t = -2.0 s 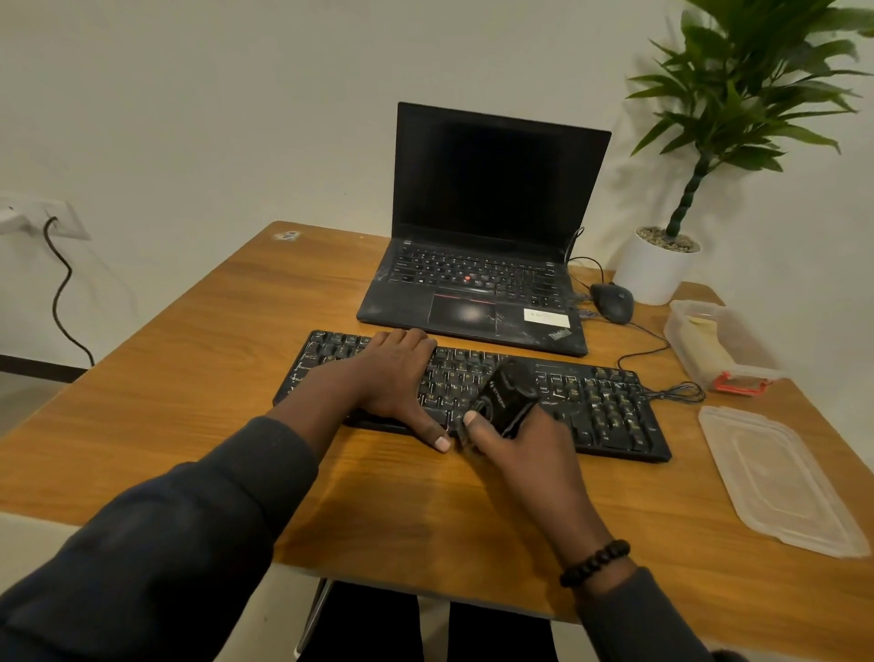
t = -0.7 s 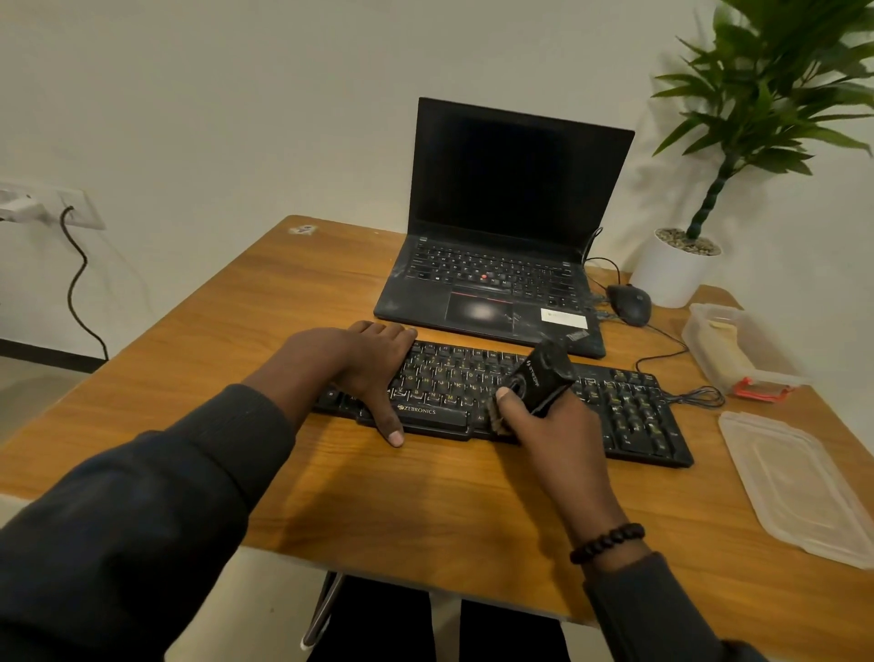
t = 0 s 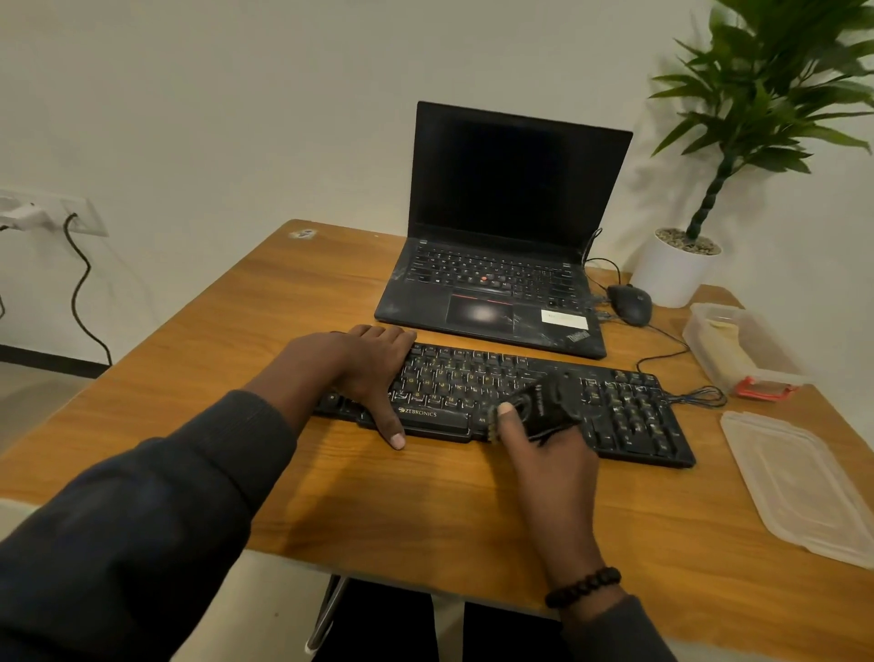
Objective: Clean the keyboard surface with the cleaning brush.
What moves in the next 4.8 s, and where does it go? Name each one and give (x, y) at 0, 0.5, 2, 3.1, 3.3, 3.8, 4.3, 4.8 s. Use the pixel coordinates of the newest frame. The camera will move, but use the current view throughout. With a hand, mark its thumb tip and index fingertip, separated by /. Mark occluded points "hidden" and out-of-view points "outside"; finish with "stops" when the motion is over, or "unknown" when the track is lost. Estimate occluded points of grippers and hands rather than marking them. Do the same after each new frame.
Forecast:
black cleaning brush: (538, 408) (516, 413) (487, 400) (442, 403) (434, 399) (419, 408) (406, 396) (487, 423)
left hand: (403, 441)/(417, 326) (405, 439)/(417, 326) (346, 450)/(360, 326) (348, 449)/(361, 324) (349, 447)/(361, 323) (348, 448)/(361, 324) (350, 446)/(361, 322) (317, 446)/(326, 326)
right hand: (506, 404)/(509, 423) (485, 409)/(489, 428) (459, 394)/(461, 406) (415, 402)/(430, 414) (403, 398)/(421, 406) (395, 412)/(431, 391) (375, 400)/(403, 392) (459, 418)/(478, 444)

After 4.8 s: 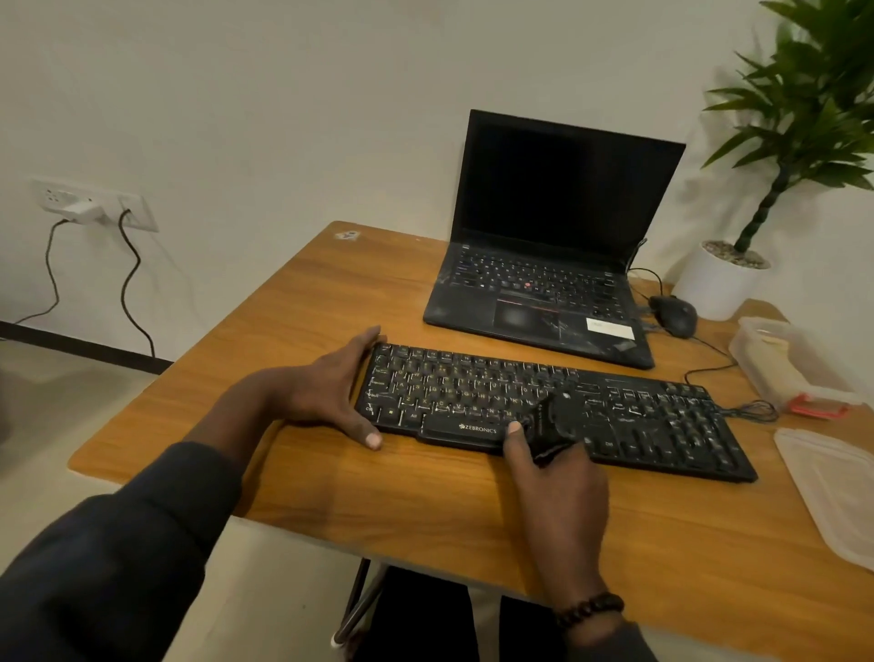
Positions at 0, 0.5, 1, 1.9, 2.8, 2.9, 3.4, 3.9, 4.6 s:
black cleaning brush: (546, 427) (480, 391) (457, 390) (386, 394) (393, 360) (374, 356) (381, 353) (398, 352) (412, 365)
right hand: (520, 421)/(535, 448) (447, 391)/(450, 404) (425, 389)/(437, 410) (351, 403)/(370, 422) (361, 369)/(374, 369) (345, 375)/(361, 367) (357, 377)/(369, 359) (374, 378)/(385, 361) (390, 391)/(397, 366)

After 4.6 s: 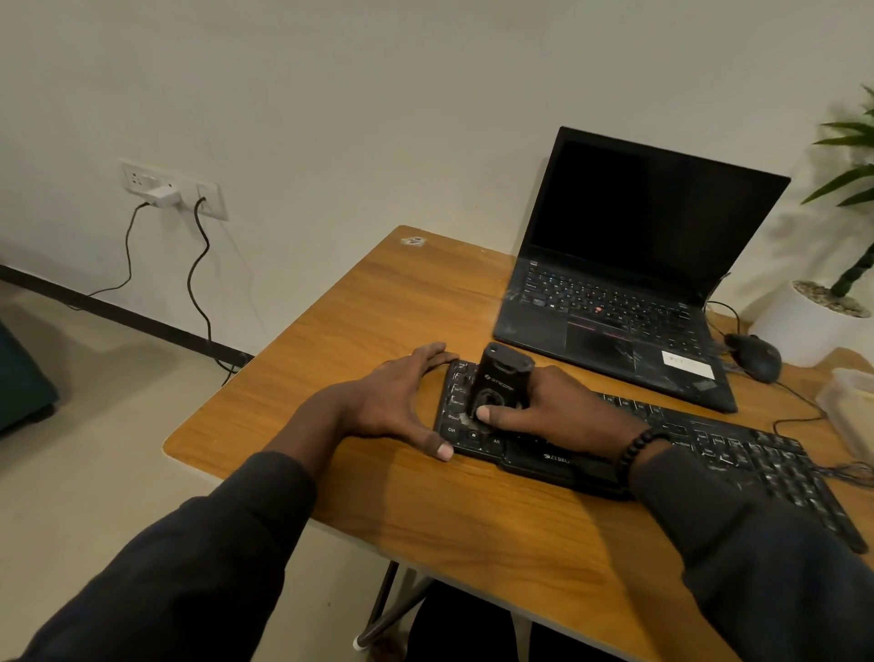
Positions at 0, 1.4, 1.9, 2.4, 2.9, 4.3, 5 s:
black cleaning brush: (497, 386) (527, 403) (529, 400) (541, 402) (567, 404) (553, 404) (574, 393)
left hand: (450, 455)/(451, 344) (451, 455)/(453, 346) (450, 455)/(452, 346) (492, 470)/(517, 358) (505, 471)/(527, 368) (510, 474)/(525, 354) (509, 473)/(528, 357)
right hand: (475, 412)/(477, 384) (505, 433)/(508, 409) (508, 432)/(510, 404) (519, 432)/(521, 404) (547, 434)/(542, 402) (543, 439)/(555, 421) (549, 416)/(565, 404)

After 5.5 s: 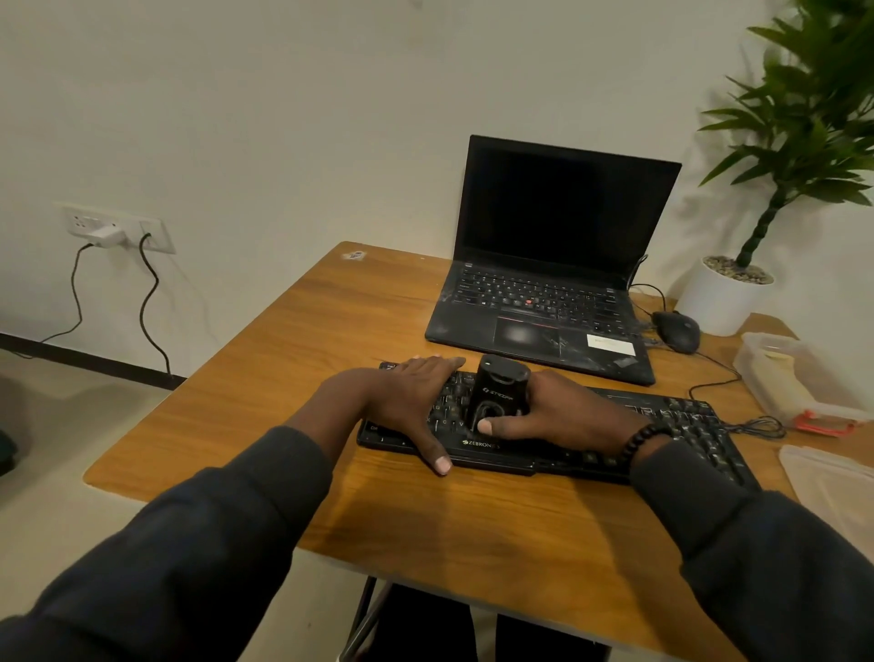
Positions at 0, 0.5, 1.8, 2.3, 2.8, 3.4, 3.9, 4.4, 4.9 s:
black cleaning brush: (497, 396) (506, 398) (518, 399) (540, 388) (542, 407) (558, 395) (556, 405) (579, 394) (581, 404)
left hand: (444, 468)/(465, 358) (446, 469)/(463, 356) (447, 466)/(465, 353) (477, 468)/(498, 360) (475, 472)/(485, 371) (476, 469)/(485, 370) (476, 470)/(485, 372) (479, 467)/(488, 366) (533, 473)/(532, 358)
right hand: (477, 425)/(477, 395) (488, 427)/(492, 402) (503, 426)/(518, 402) (520, 411)/(528, 391) (525, 438)/(528, 409) (538, 413)/(548, 393) (539, 433)/(544, 408) (556, 410)/(570, 398) (560, 426)/(563, 410)

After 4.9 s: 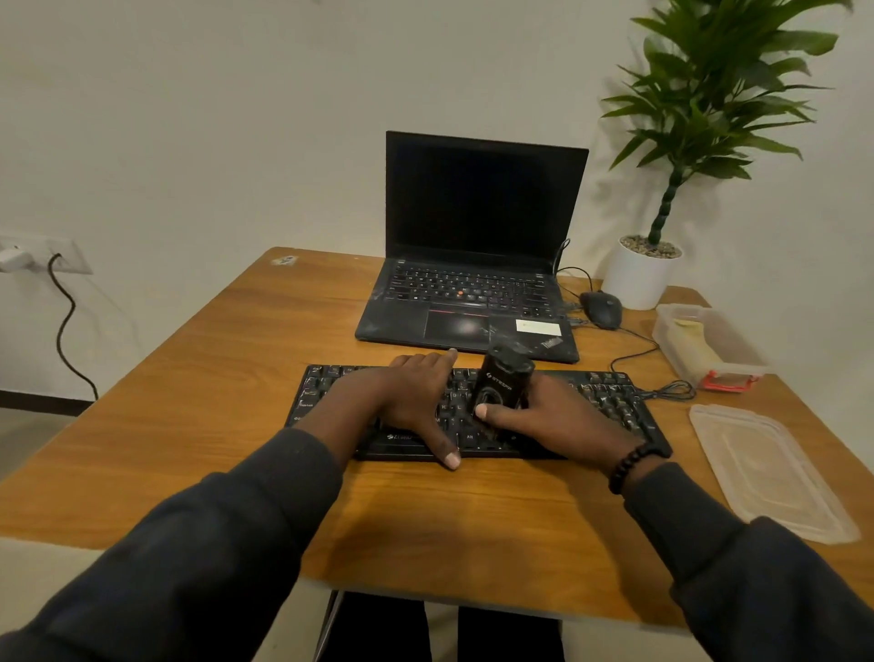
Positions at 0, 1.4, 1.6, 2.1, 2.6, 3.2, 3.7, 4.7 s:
black cleaning brush: (498, 386) (558, 383) (542, 388) (549, 372) (545, 371) (566, 351) (578, 349) (535, 373)
left hand: (458, 459)/(457, 346) (480, 461)/(478, 341) (480, 461)/(475, 342) (480, 459)/(475, 342) (480, 460)/(475, 342) (480, 460)/(474, 343) (480, 458)/(475, 342) (479, 462)/(467, 352)
right hand: (478, 409)/(484, 394) (536, 399)/(554, 386) (520, 413)/(525, 398) (525, 390)/(540, 380) (520, 368)/(521, 375) (544, 351)/(538, 363) (560, 340)/(549, 350) (514, 385)/(528, 350)

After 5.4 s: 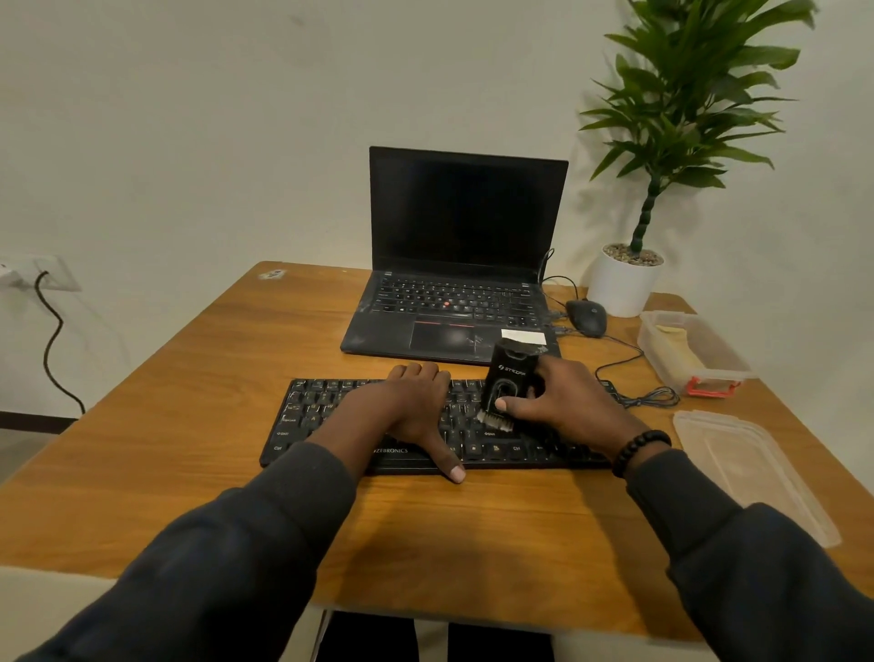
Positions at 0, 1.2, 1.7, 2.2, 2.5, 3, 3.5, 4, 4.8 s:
black cleaning brush: (508, 386) (485, 390) (476, 390) (490, 390) (480, 376) (455, 380) (439, 380) (444, 374) (447, 380)
left hand: (461, 474)/(449, 373) (461, 473)/(450, 375) (463, 472)/(447, 348) (463, 471)/(444, 351) (408, 477)/(418, 362) (400, 480)/(407, 376) (401, 478)/(407, 376) (401, 482)/(408, 378) (402, 477)/(410, 362)
right hand: (496, 403)/(506, 373) (476, 410)/(472, 365) (468, 412)/(463, 371) (478, 412)/(475, 369) (468, 399)/(474, 365) (444, 401)/(450, 367) (433, 401)/(434, 365) (437, 394)/(438, 360) (438, 401)/(443, 366)

